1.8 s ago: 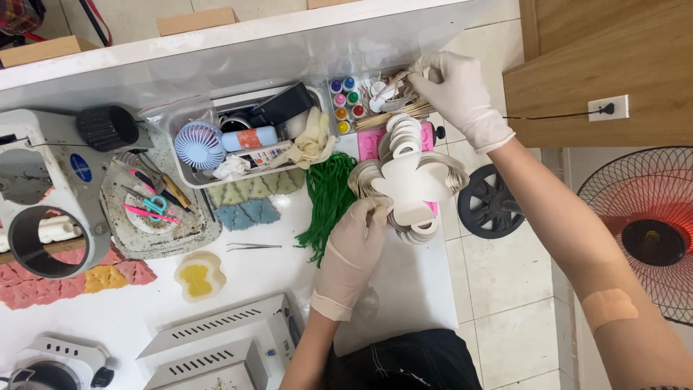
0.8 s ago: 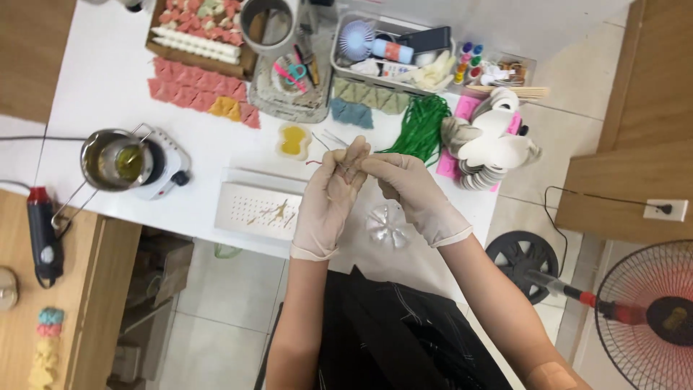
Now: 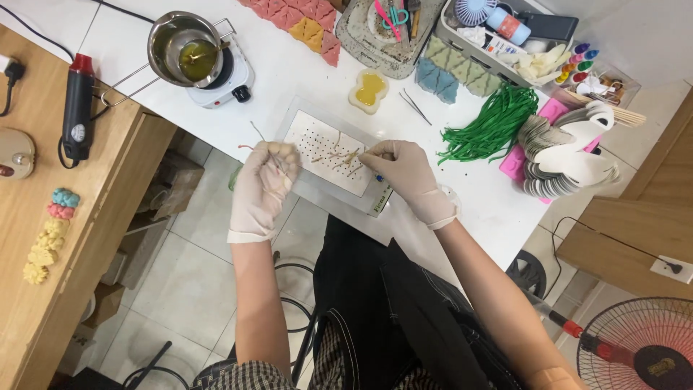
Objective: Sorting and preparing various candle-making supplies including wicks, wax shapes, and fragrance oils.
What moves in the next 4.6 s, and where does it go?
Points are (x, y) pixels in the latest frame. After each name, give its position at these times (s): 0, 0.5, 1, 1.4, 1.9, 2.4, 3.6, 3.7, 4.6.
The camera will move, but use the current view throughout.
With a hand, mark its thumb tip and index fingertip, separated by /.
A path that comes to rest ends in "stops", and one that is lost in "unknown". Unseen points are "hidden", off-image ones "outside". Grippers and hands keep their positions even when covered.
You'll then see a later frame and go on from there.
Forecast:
clear plastic supply box: (598, 78) (598, 78) (598, 78) (598, 78) (598, 78) (610, 95) outside outside (568, 297)
bundle of wooden skewers: (601, 109) (601, 109) (601, 109) (601, 109) (601, 109) (601, 109) (662, 155) (673, 163) (525, 300)
small bunch of short wicks: (263, 146) (342, 122) (484, 130) (533, 147) (534, 137) (524, 135) (468, 168) (465, 170) (436, 232)
large white measuring spoon: hidden hidden hidden hidden hidden hidden outside outside (588, 294)
small white measuring spoon: hidden hidden hidden hidden hidden hidden outside outside (597, 311)
left hand: (266, 145)/(285, 151) (339, 118)/(354, 117) (490, 130)/(489, 145) (535, 158)/(549, 167) (537, 139)/(527, 159) (525, 135)/(513, 153) (468, 169)/(455, 188) (468, 170)/(455, 189) (449, 235)/(431, 230)
right hand: (363, 159)/(366, 160) (410, 147)/(403, 145) (507, 170)/(500, 169) (573, 166)/(563, 161) (682, 128)/outside (624, 134)/(657, 109) outside outside (575, 293)/(567, 297)

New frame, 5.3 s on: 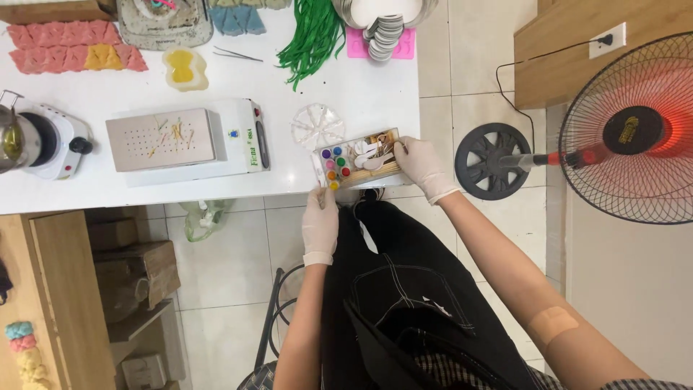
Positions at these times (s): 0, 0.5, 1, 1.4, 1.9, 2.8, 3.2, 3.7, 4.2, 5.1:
clear plastic supply box: (360, 159) (341, 183) stops
bundle of wooden skewers: (374, 174) (374, 170) (383, 139) (370, 125) (368, 130) (376, 97) (370, 118) (382, 124) (368, 133) (328, 136)
small bunch of short wicks: (319, 188) (304, 197) (303, 214) (305, 213) (325, 214) (316, 211) (323, 213) (320, 212) (328, 160) (296, 172)
large white measuring spoon: (363, 155) (349, 176) (349, 176) (349, 176) (349, 176) (349, 176) (349, 176) (349, 176) hidden hidden
small white measuring spoon: (371, 164) (359, 185) stops
left hand: (329, 191)/(322, 187) (315, 197)/(308, 199) (309, 208)/(312, 211) (311, 211)/(313, 213) (337, 209)/(328, 214) (325, 199)/(318, 211) (331, 203)/(329, 212) (327, 201)/(326, 206) (356, 166)/(355, 159) (324, 170)/(331, 172)
right hand: (396, 142)/(397, 145) (386, 159)/(394, 154) (414, 126)/(412, 129) (395, 107)/(395, 106) (395, 114)/(388, 108) (403, 92)/(397, 100) (391, 114)/(393, 112) (402, 122)/(400, 117) (384, 128)/(381, 125) (370, 81)/(372, 79)

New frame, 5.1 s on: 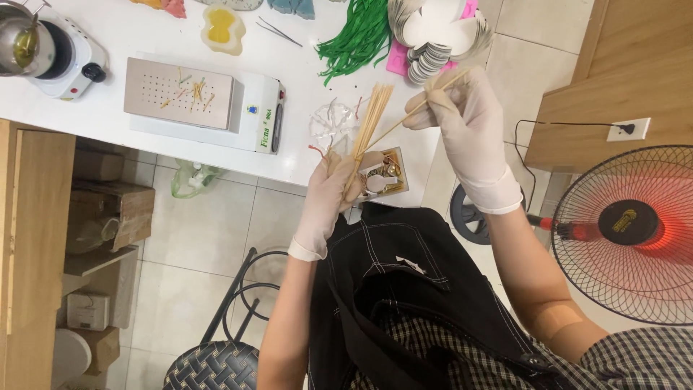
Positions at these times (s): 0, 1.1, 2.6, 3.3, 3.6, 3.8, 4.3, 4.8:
bundle of wooden skewers: (368, 128) (351, 144) (289, 140) (285, 143) (323, 146) (351, 158) (412, 114) (408, 97)
small bunch of short wicks: (323, 152) (316, 154) (272, 162) (266, 163) (311, 162) (311, 169) (311, 182) (291, 206)
single wooden skewer: (417, 109) (457, 100) hidden hidden hidden hidden hidden hidden
left hand: (351, 160)/(356, 164) (347, 166)/(360, 158) (296, 152)/(311, 153) (288, 158)/(301, 150) (333, 159)/(339, 146) (362, 173)/(369, 159) (314, 183)/(332, 202) (294, 208)/(316, 219)
right hand: (436, 88)/(438, 88) (473, 80)/(471, 74) (349, 213)/(348, 217) (421, 143)/(359, 156) (400, 153)/(346, 162) (374, 198)/(367, 197) (425, 142)/(426, 134) (368, 124)/(351, 112)

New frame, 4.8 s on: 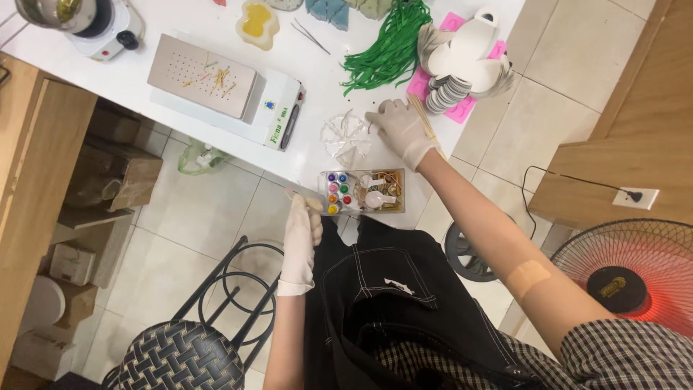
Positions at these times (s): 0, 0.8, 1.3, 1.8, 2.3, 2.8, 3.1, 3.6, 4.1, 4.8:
small bunch of short wicks: (295, 194) (318, 165) (301, 151) (310, 154) (309, 150) (269, 151) (280, 145) (312, 118) (330, 126) (309, 139)
left hand: (296, 196)/(316, 211) (318, 166)/(343, 155) (305, 151)/(317, 157) (305, 143)/(309, 154) (312, 152)/(325, 158) (274, 149)/(280, 169) (285, 147)/(288, 166) (316, 121)/(331, 128) (334, 131)/(331, 153) (314, 141)/(307, 165)
right hand: (383, 128)/(369, 113) (332, 183)/(329, 174) (313, 177)/(312, 165) (333, 203)/(334, 189) (312, 169)/(310, 159) (345, 81)/(361, 98) (342, 89)/(354, 95) (329, 126)/(329, 129) (361, 127)/(360, 120) (396, 177)/(399, 172)

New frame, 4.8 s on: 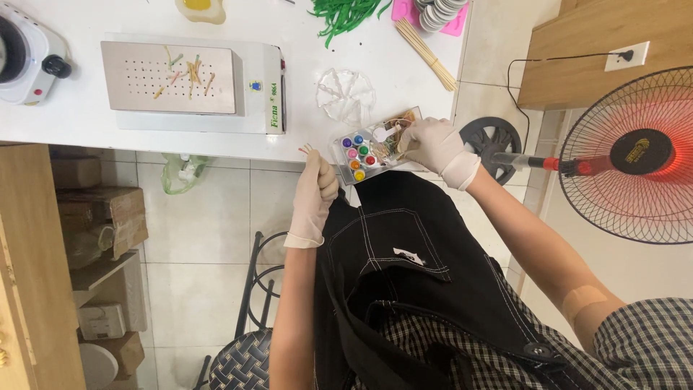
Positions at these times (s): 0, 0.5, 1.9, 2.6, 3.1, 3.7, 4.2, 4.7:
clear plastic supply box: (377, 147) (377, 147) (377, 147) (377, 147) (377, 147) (377, 147) (374, 151) (379, 163)
small bunch of short wicks: (309, 151) (308, 155) (314, 163) (309, 163) (316, 160) (293, 156) (301, 155) (310, 157)
large white measuring spoon: hidden (370, 138) (341, 159) (332, 156) (339, 153) (312, 148) (309, 146) (323, 143)
small white measuring spoon: (381, 134) hidden (376, 134) (387, 125) (347, 146) (311, 144) (309, 143) (322, 141)
left hand: (313, 151)/(316, 178) (317, 156)/(330, 169) (331, 162)/(334, 158) (324, 162)/(328, 160) (333, 155)/(336, 151) (306, 151)/(311, 150) (306, 149)/(303, 147) (319, 149)/(317, 147)
right hand: (406, 154)/(407, 147) (375, 148)/(373, 131) (394, 139)/(391, 127) (395, 136)/(395, 135) (359, 158)/(357, 158) (357, 146)/(353, 143) (412, 137)/(414, 130) (416, 140)/(412, 126)

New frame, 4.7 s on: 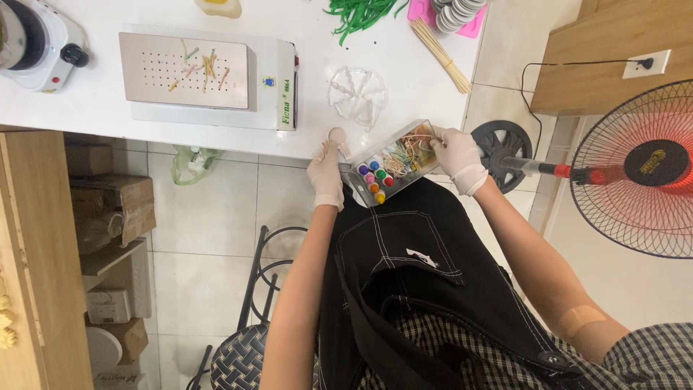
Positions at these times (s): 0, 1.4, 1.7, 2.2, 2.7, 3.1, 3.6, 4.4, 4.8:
small bunch of short wicks: (324, 152) (319, 165) (330, 181) (332, 177) (367, 147) (381, 159) (347, 144) (344, 143) (455, 186)
large white measuring spoon: (338, 139) (352, 133) stops
small white measuring spoon: (338, 136) (353, 131) stops
left hand: (333, 145)/(332, 142) (329, 161)/(324, 161) (335, 179)/(343, 178) (337, 171)/(349, 175) (382, 144)/(386, 144) (389, 161)/(392, 168) (357, 145)/(368, 158) (351, 144)/(361, 158) (477, 211)/(456, 190)
right hand: (433, 141)/(430, 126) (428, 140)/(434, 136) (410, 133)/(418, 125) (418, 131)/(423, 128) (407, 141)/(402, 140) (395, 158)/(384, 152) (405, 150)/(399, 131) (445, 136)/(438, 119) (508, 89)/(460, 63)

